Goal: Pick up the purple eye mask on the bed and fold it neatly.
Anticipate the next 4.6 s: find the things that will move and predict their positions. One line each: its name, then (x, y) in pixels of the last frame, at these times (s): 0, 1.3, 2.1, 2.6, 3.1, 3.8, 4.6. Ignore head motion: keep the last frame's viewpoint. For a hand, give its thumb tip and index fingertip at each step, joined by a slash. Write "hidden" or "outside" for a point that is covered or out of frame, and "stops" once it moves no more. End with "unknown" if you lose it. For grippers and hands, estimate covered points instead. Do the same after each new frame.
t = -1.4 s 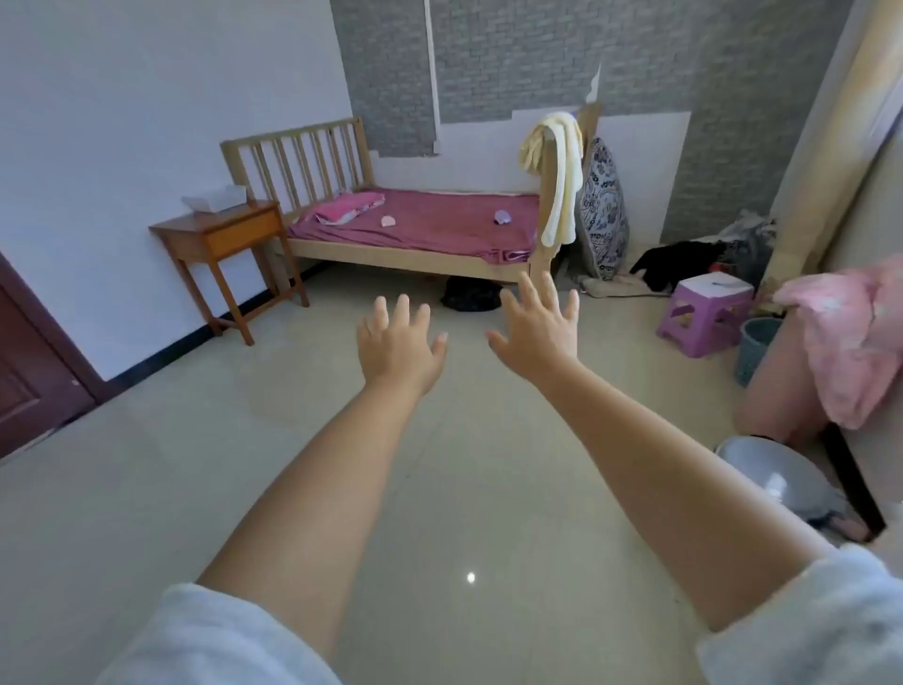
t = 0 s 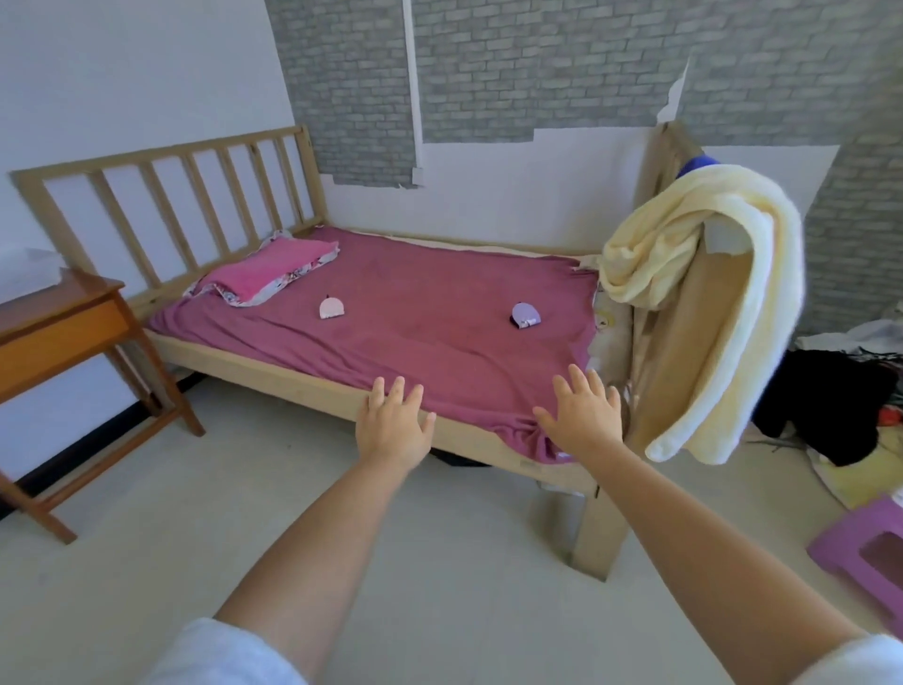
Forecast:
purple eye mask: (525, 315) (525, 315) (507, 301) (489, 227) (466, 208) (473, 200) (477, 217)
left hand: (432, 409)/(418, 379) (491, 301)/(489, 300) (502, 293)/(496, 296) (483, 223)/(487, 207) (462, 202)/(472, 194) (456, 194)/(456, 195) (471, 214)/(474, 208)
right hand: (537, 406)/(557, 374) (522, 302)/(533, 301) (516, 290)/(518, 292) (499, 223)/(510, 210) (498, 195)/(494, 195) (487, 200)/(481, 209) (494, 210)/(492, 205)

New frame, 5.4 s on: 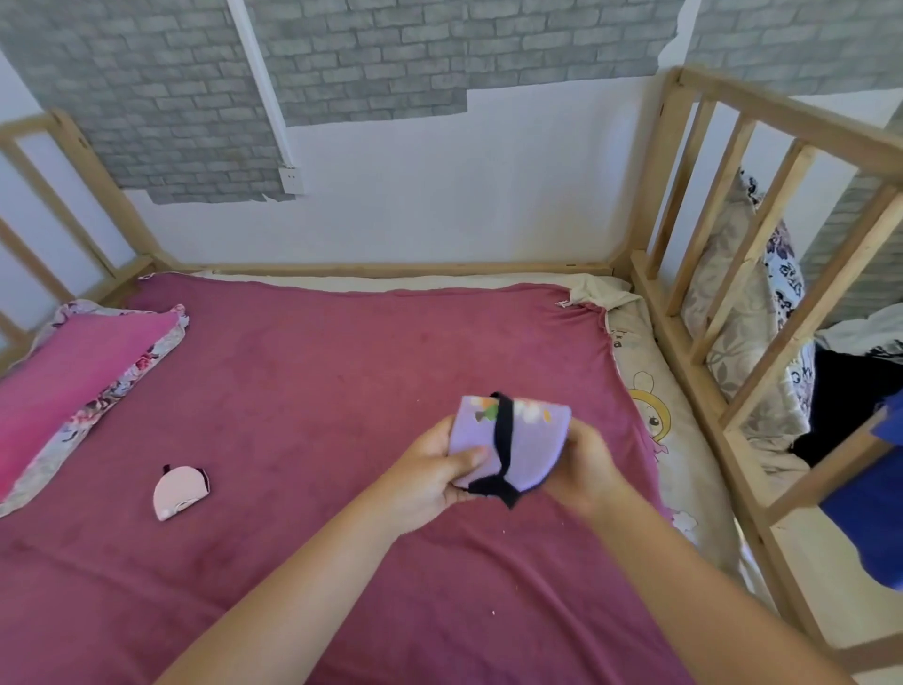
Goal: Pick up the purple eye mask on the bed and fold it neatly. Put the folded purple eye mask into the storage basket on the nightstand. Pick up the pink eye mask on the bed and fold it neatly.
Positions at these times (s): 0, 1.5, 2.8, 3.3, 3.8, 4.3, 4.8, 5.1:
purple eye mask: (508, 445) outside outside outside outside hidden hidden hidden
left hand: (491, 446)/(502, 422) outside outside outside outside outside (118, 501)/(127, 478) (160, 500)/(170, 497)
right hand: (520, 424)/(497, 417) outside outside outside outside outside/(8, 446) (152, 493)/(186, 474) (180, 494)/(205, 473)

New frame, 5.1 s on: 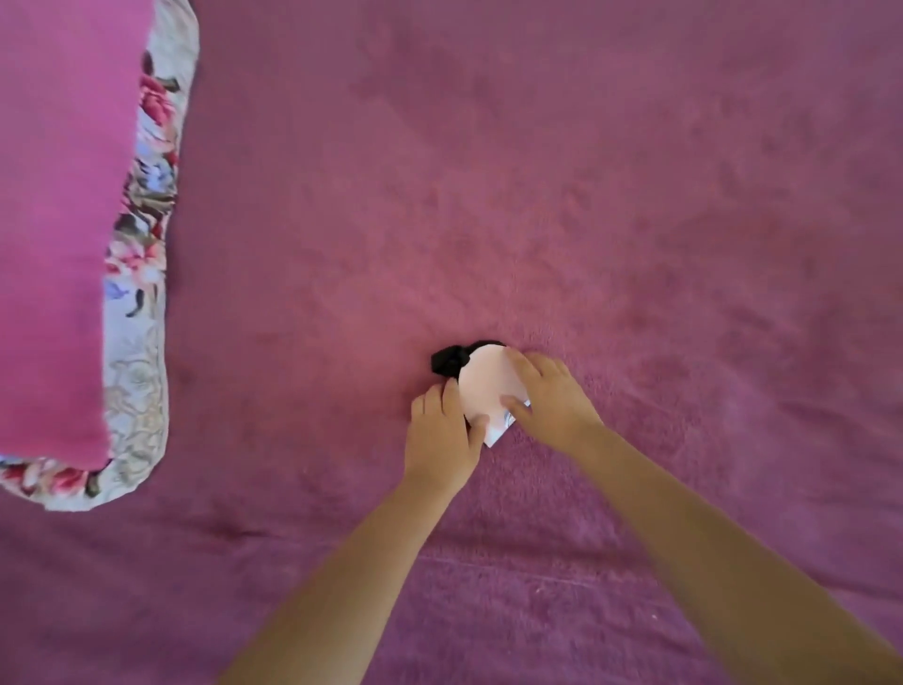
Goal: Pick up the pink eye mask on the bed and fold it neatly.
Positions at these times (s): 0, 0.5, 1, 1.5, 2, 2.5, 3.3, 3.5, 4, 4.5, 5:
pink eye mask: (491, 388) (526, 413) hidden hidden hidden hidden hidden hidden hidden hidden hidden
left hand: (486, 416)/(458, 394) (523, 425)/(453, 337) unknown
right hand: (505, 395)/(510, 344) (575, 426)/(567, 360) unknown

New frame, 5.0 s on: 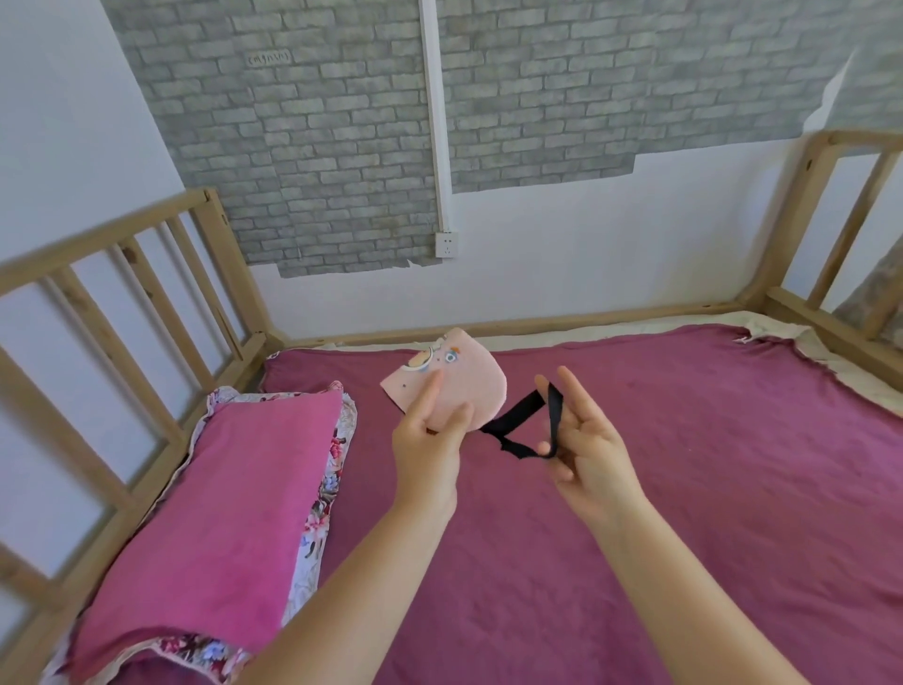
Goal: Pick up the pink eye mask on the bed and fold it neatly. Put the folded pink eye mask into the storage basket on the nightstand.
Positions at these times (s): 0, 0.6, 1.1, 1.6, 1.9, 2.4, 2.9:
pink eye mask: (451, 383) (500, 447) (490, 457) (449, 478) (263, 618) hidden hidden
left hand: (468, 406)/(444, 364) (501, 480)/(513, 431) (490, 495)/(473, 445) (410, 488)/(396, 425) outside/(102, 662) unknown
right hand: (545, 435)/(549, 369) (545, 420)/(572, 369) (535, 429)/(538, 413) (480, 455)/(470, 416) (295, 572)/(272, 534) unknown

